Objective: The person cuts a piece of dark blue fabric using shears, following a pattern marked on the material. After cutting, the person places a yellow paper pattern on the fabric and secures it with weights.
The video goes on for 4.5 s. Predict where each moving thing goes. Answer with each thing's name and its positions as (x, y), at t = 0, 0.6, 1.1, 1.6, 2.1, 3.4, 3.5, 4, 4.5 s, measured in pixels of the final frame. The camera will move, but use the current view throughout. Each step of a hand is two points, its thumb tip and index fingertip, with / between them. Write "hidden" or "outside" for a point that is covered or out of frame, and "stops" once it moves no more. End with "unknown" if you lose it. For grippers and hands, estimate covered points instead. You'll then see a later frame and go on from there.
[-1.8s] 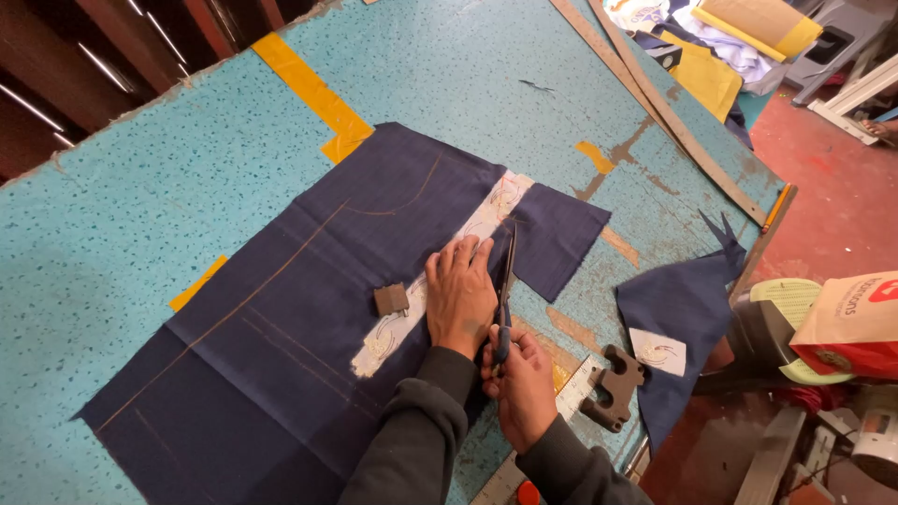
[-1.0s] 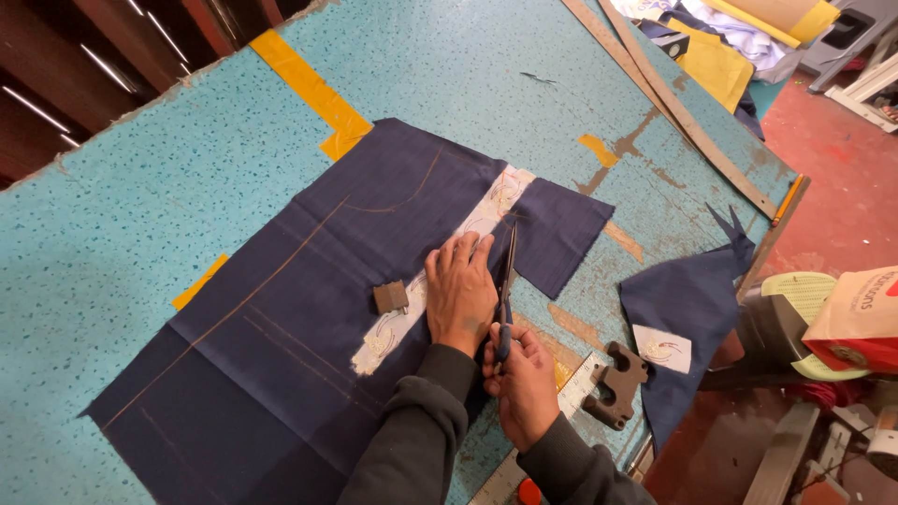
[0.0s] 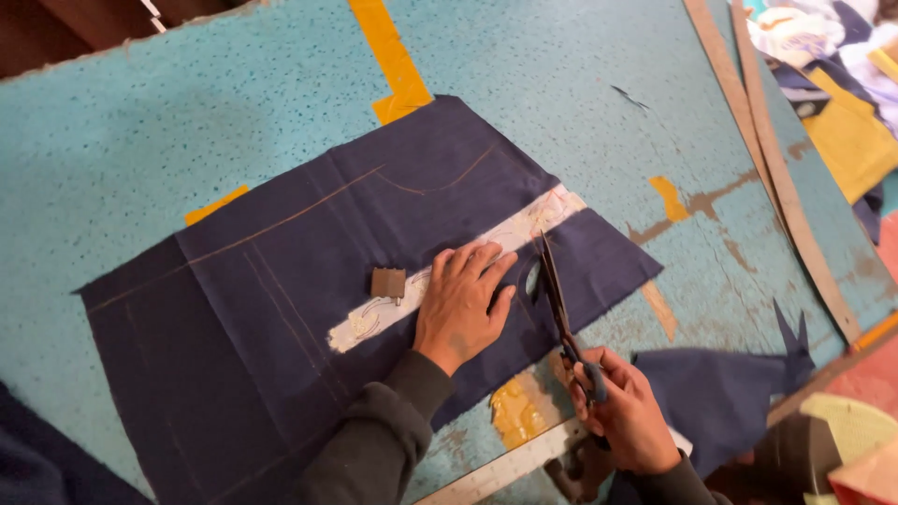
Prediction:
large metal shears with dark handles: (565, 330) (571, 321) (571, 321) (572, 318) (572, 318) (585, 311) (600, 327) (689, 241) (674, 178)
left hand: (509, 285)/(512, 256) (517, 254)/(525, 232) (513, 256)/(526, 232) (516, 255)/(527, 231) (516, 255)/(526, 232) (522, 253)/(526, 223) (526, 254)/(525, 223) (616, 240)/(584, 212) (590, 219)/(589, 215)
right hand: (577, 361)/(578, 376) (585, 351)/(580, 360) (584, 362)/(584, 366) (585, 364)/(586, 365) (584, 361)/(585, 364) (600, 348)/(601, 357) (623, 358)/(619, 371) (734, 274)/(730, 284) (721, 167)/(722, 186)

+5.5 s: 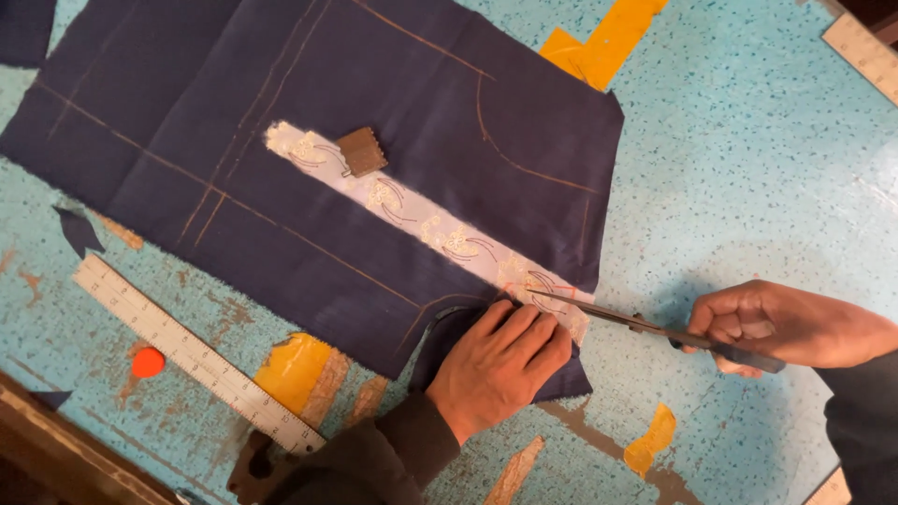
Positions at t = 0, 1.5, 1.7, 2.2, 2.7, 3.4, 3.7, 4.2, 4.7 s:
large metal shears with dark handles: (652, 328) (653, 301) (655, 303) (640, 303) (631, 302) (616, 302) (611, 303) (610, 302) (603, 300)
left hand: (565, 341)/(559, 337) (540, 362)/(555, 349) (538, 361)/(555, 349) (542, 364)/(553, 354) (543, 362)/(552, 356) (539, 357)/(549, 356) (543, 363)/(545, 361) (544, 363)/(543, 362) (536, 360)/(542, 362)
right hand: (707, 364)/(689, 362) (729, 324)/(690, 325) (727, 325)/(694, 325) (711, 325)/(677, 327) (687, 346)/(663, 324) (675, 325)/(650, 322) (670, 322)/(642, 325) (667, 337)/(643, 326) (663, 319)/(643, 322)

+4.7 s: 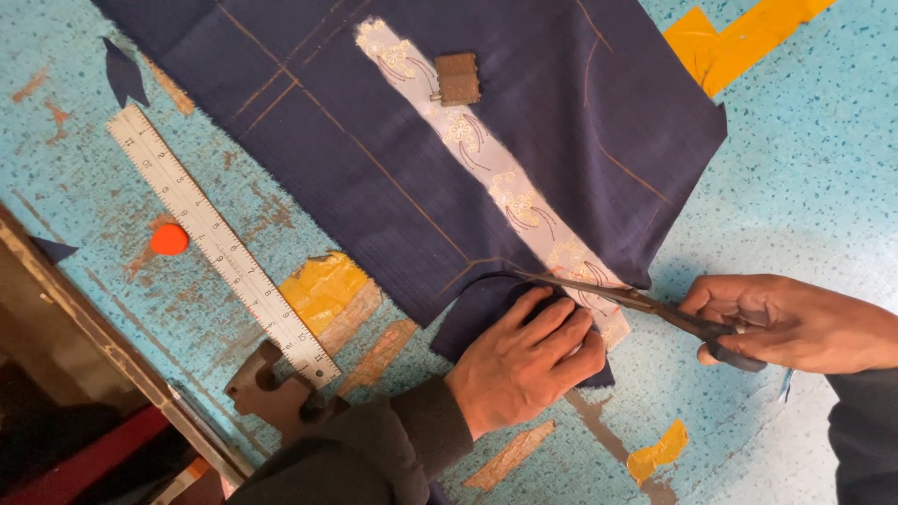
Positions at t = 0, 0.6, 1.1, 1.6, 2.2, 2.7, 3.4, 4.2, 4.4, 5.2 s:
large metal shears with dark handles: (643, 303) (637, 301) (640, 300) (645, 304) (628, 299) (663, 378) (546, 379) (537, 350) (528, 337) (627, 382)
dark blue fabric scrap with white trim: (485, 307) (485, 307) (485, 307) (485, 307) (485, 307) (531, 275) (509, 271) (511, 293) (502, 287) (490, 419)
left hand: (585, 340)/(591, 343) (596, 352)/(595, 348) (592, 344)/(592, 345) (581, 343)/(592, 341) (571, 347)/(587, 342) (506, 259)/(519, 238) (494, 217)/(505, 192) (490, 247)/(498, 218) (475, 247)/(484, 224) (547, 293)/(583, 234)
right hand: (703, 336)/(677, 334) (692, 347)/(671, 336) (697, 336)/(675, 336) (693, 337)/(666, 335) (667, 349)/(650, 331) (718, 438)/(675, 425) (592, 449)/(543, 400) (566, 414)/(538, 393) (545, 394)/(502, 377) (601, 445)/(603, 440)

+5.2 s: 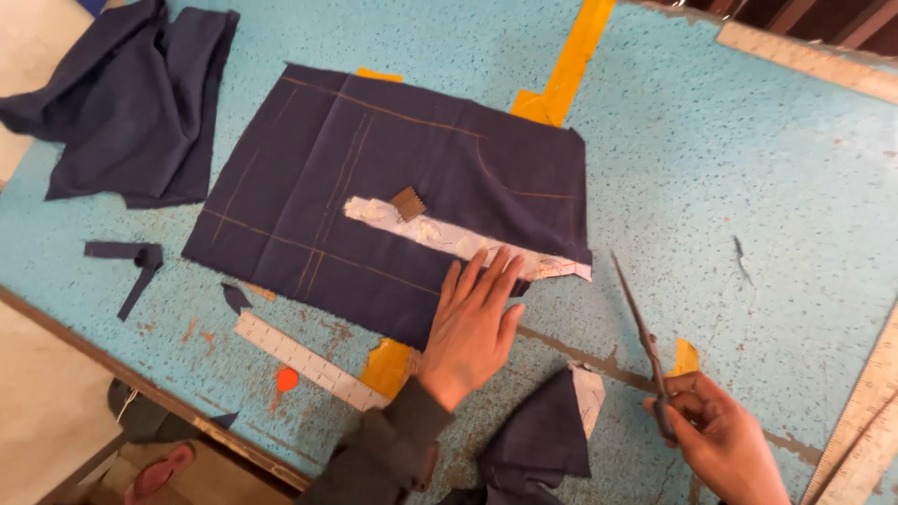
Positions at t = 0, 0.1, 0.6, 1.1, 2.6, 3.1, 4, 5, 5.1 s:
large metal shears with dark handles: (650, 345) (643, 343) (627, 338) (660, 365) (684, 192) (692, 194) (687, 208) (665, 216) (668, 219)
left hand: (519, 305)/(521, 258) (545, 301)/(548, 249) (546, 249)/(552, 221) (549, 252)/(555, 231) (570, 245)/(579, 206) stops
right hand: (659, 407)/(658, 402) (647, 400)/(647, 392) (628, 400)/(640, 385) (653, 428)/(660, 421) (743, 192)/(719, 193) (758, 188)/(728, 193) (748, 216)/(722, 216) (721, 233)/(701, 229) (729, 225)/(705, 226)

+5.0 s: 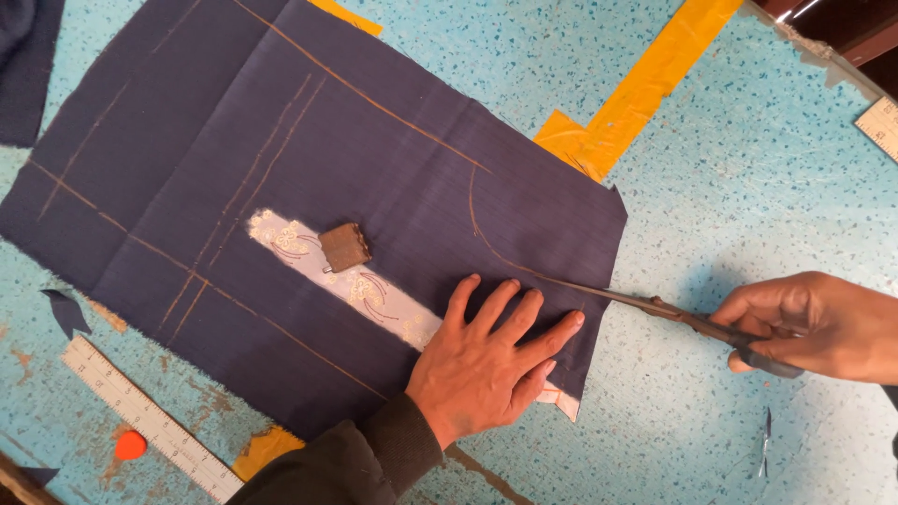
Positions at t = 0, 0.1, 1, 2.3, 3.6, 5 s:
large metal shears with dark handles: (673, 313) (674, 313) (632, 311) (587, 335) (507, 320) (465, 274)
left hand: (551, 363)/(580, 315) (551, 363)/(576, 314) (547, 364)/(573, 313) (439, 275)/(449, 232) (436, 275)/(450, 224) (430, 199)/(452, 160)
right hand: (734, 363)/(711, 346) (746, 351)/(715, 338) (694, 357)/(667, 351) (608, 395)/(600, 379) (494, 391)/(500, 383) (433, 327)/(433, 331)

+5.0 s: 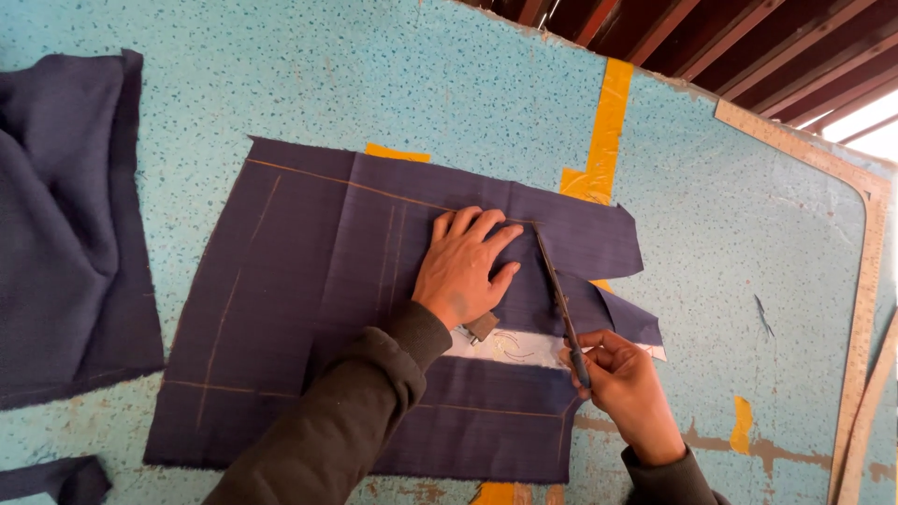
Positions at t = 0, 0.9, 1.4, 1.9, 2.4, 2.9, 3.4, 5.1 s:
large metal shears with dark handles: (563, 304) (557, 307) (537, 282) (530, 278) (550, 269) (578, 257) (634, 231) hidden
chalk-marked dark blue fabric panel with white trim: (393, 316) (393, 316) (393, 316) (393, 316) (393, 316) (393, 316) (419, 313) (416, 306)
plain dark blue fabric scrap: (592, 238) (592, 238) (592, 238) (592, 238) (592, 238) (603, 233) (623, 217) (614, 220)
left hand: (515, 263)/(517, 228) (518, 262)/(517, 225) (518, 262)/(519, 220) (516, 262)/(515, 222) (518, 263)/(518, 220) (514, 258)/(516, 216) (280, 192)/(262, 189) (195, 337)/(177, 334)
right hand: (562, 353)/(561, 356) (560, 358)/(558, 358) (525, 318)/(528, 331) (517, 309)/(519, 323) (545, 307)/(546, 312) (593, 293)/(595, 297) (632, 268)/(641, 268) unknown

